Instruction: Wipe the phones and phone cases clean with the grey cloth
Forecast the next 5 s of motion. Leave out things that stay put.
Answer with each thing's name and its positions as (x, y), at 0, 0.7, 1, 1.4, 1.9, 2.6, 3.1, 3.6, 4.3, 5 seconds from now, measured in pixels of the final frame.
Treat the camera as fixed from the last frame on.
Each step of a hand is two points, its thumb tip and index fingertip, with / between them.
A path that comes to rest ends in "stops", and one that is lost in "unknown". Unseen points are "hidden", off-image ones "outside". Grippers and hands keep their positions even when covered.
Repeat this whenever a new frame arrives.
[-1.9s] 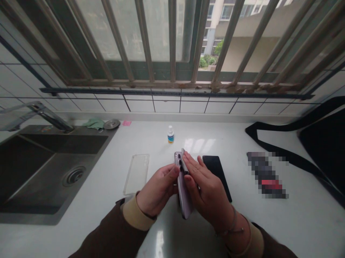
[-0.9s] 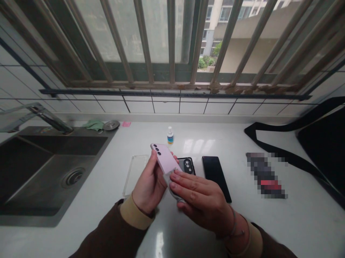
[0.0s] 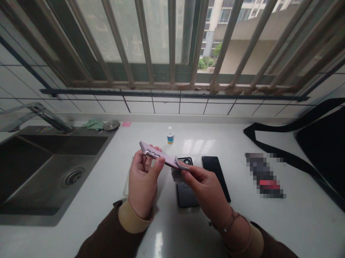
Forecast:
pink-backed smartphone: (163, 157) (133, 171) (138, 173) (144, 170) (141, 169) stops
grey cloth: (180, 170) (183, 169) (187, 166) (185, 168) (189, 169) (186, 167) (179, 164) (180, 161) (184, 162) (185, 166)
left hand: (163, 157)/(154, 150) (143, 160)/(128, 165) (146, 164)/(136, 169) (152, 161)/(140, 166) (188, 163)/(188, 167) (181, 159)/(181, 167) (180, 158)/(180, 163) (180, 159)/(181, 164) (179, 158)/(178, 161) (182, 164)/(180, 165)
right hand: (182, 173)/(178, 164) (190, 162)/(186, 164) (196, 158)/(191, 160) (191, 164)/(187, 163) (192, 161)/(185, 160) (189, 164)/(186, 163) (187, 167)/(191, 157) (183, 172)/(178, 166) (191, 161)/(187, 163) (190, 164)/(184, 162)

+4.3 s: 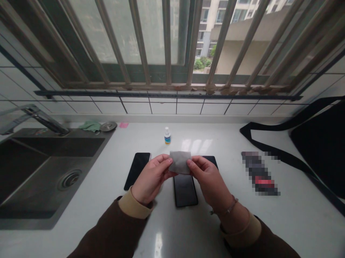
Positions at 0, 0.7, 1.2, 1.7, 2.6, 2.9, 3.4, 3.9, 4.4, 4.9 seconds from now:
grey cloth: (180, 163) (181, 166) (182, 169) (181, 165) (184, 168) (193, 160) (189, 163) (200, 156) (181, 157) (183, 158)
translucent black-edged phone case: (185, 183) (185, 183) (185, 183) (185, 183) (185, 183) (185, 183) (178, 180) (178, 177) (179, 181) (181, 186)
left hand: (175, 159)/(175, 161) (178, 165)/(176, 166) (181, 167)/(179, 167) (176, 160)/(176, 162) (180, 163)/(179, 166) (176, 167)/(172, 167) (176, 171)/(173, 167) (180, 173)/(181, 156) (176, 161)/(190, 162) (179, 162)/(190, 163)
right hand: (187, 161)/(184, 163) (185, 164)/(180, 162) (179, 174)/(181, 174) (185, 165)/(184, 165) (184, 164)/(180, 164) (190, 158)/(191, 160) (188, 161)/(188, 164) (198, 153)/(199, 157) (184, 168)/(179, 160) (185, 167)/(179, 162)

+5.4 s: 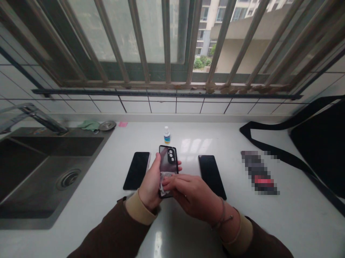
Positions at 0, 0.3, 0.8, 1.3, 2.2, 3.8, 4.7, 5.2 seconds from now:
grey cloth: (166, 183) (163, 189) (179, 161) (167, 169) (162, 189) (172, 183) (166, 184) (176, 170)
translucent black-edged phone case: (169, 171) (167, 170) (178, 184) (171, 171) (164, 167) hidden (165, 170) (167, 172)
left hand: (161, 155)/(179, 161) (157, 153)/(175, 158) (177, 161)/(187, 161) (164, 155)/(179, 158) (156, 151)/(170, 155) unknown
right hand: (170, 191)/(163, 193) (168, 197)/(161, 198) (183, 168)/(175, 168) (176, 176)/(170, 174) (169, 192)/(165, 193) (175, 178)/(169, 178) (175, 185)/(167, 186) (185, 171)/(177, 168)

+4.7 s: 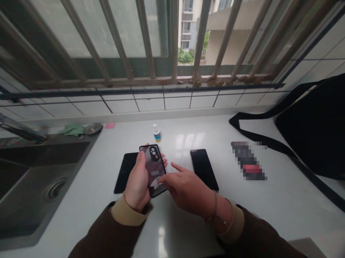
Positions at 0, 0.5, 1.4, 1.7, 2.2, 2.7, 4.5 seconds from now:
grey cloth: (157, 183) (166, 169) (183, 148) (163, 166) (157, 191) (191, 145) (150, 187)
translucent black-edged phone case: (154, 170) (157, 171) (159, 173) (161, 174) (149, 167) (168, 180) hidden
left hand: (144, 152)/(157, 151) (146, 152)/(162, 152) (148, 152)/(160, 151) (149, 155)/(151, 146) (132, 157)/(133, 145) (160, 156)/(173, 157) unknown
right hand: (167, 183)/(158, 185) (174, 168)/(167, 167) (186, 156)/(178, 150) (174, 174)/(161, 173) (163, 187)/(154, 192) (195, 148)/(191, 144) (166, 194)/(149, 195)

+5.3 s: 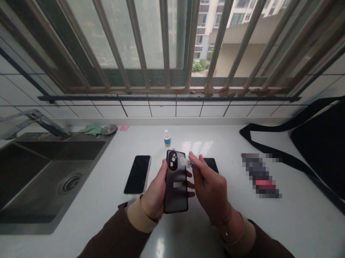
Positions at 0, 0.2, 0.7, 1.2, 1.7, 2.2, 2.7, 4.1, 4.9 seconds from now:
grey cloth: (187, 162) (180, 158) (176, 166) (173, 169) (160, 190) (167, 179) (181, 159) (167, 184) (188, 153)
translucent black-edged phone case: (176, 182) (180, 190) (172, 176) (172, 177) (159, 170) (160, 167) (178, 189) (164, 167) (177, 182)
left hand: (168, 160)/(189, 164) (176, 163)/(192, 166) (165, 158)/(183, 159) (164, 158)/(183, 160) (147, 159)/(165, 158) (148, 155)/(169, 153) (176, 163)/(190, 172) (166, 157)/(163, 154) (173, 160)/(188, 160)
right hand: (194, 170)/(186, 156) (191, 170)/(180, 158) (185, 176)/(171, 170) (182, 176)/(170, 171) (169, 203)/(161, 204) (180, 185)/(168, 186) (191, 167)/(181, 161) (177, 186)/(165, 180) (197, 164)/(190, 154)

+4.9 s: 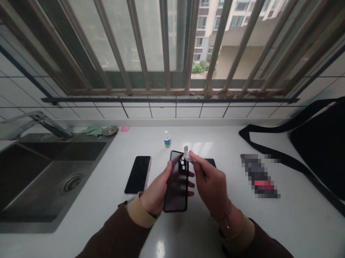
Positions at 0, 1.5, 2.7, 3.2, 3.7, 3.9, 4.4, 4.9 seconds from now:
grey cloth: (187, 153) (178, 175) (210, 156) (207, 157) (202, 157) (201, 145) (169, 181) (177, 162)
translucent black-edged phone case: (177, 182) (170, 173) (168, 178) stops
black smartphone: (211, 165) (211, 165) (211, 165) (214, 179) (193, 183) (196, 183) (169, 169) (181, 184)
left hand: (172, 160)/(187, 161) (165, 159)/(168, 165) (218, 209)/(202, 183) (214, 201)/(204, 183) (191, 170)/(194, 169) (183, 164)/(203, 172) (159, 156)/(176, 155) (176, 162)/(190, 162)
right hand: (196, 164)/(189, 155) (182, 172)/(177, 173) (215, 155)/(212, 159) (210, 155)/(208, 159) (206, 152)/(202, 154) (207, 154)/(198, 150) (180, 188)/(166, 185) (185, 173)/(174, 167)

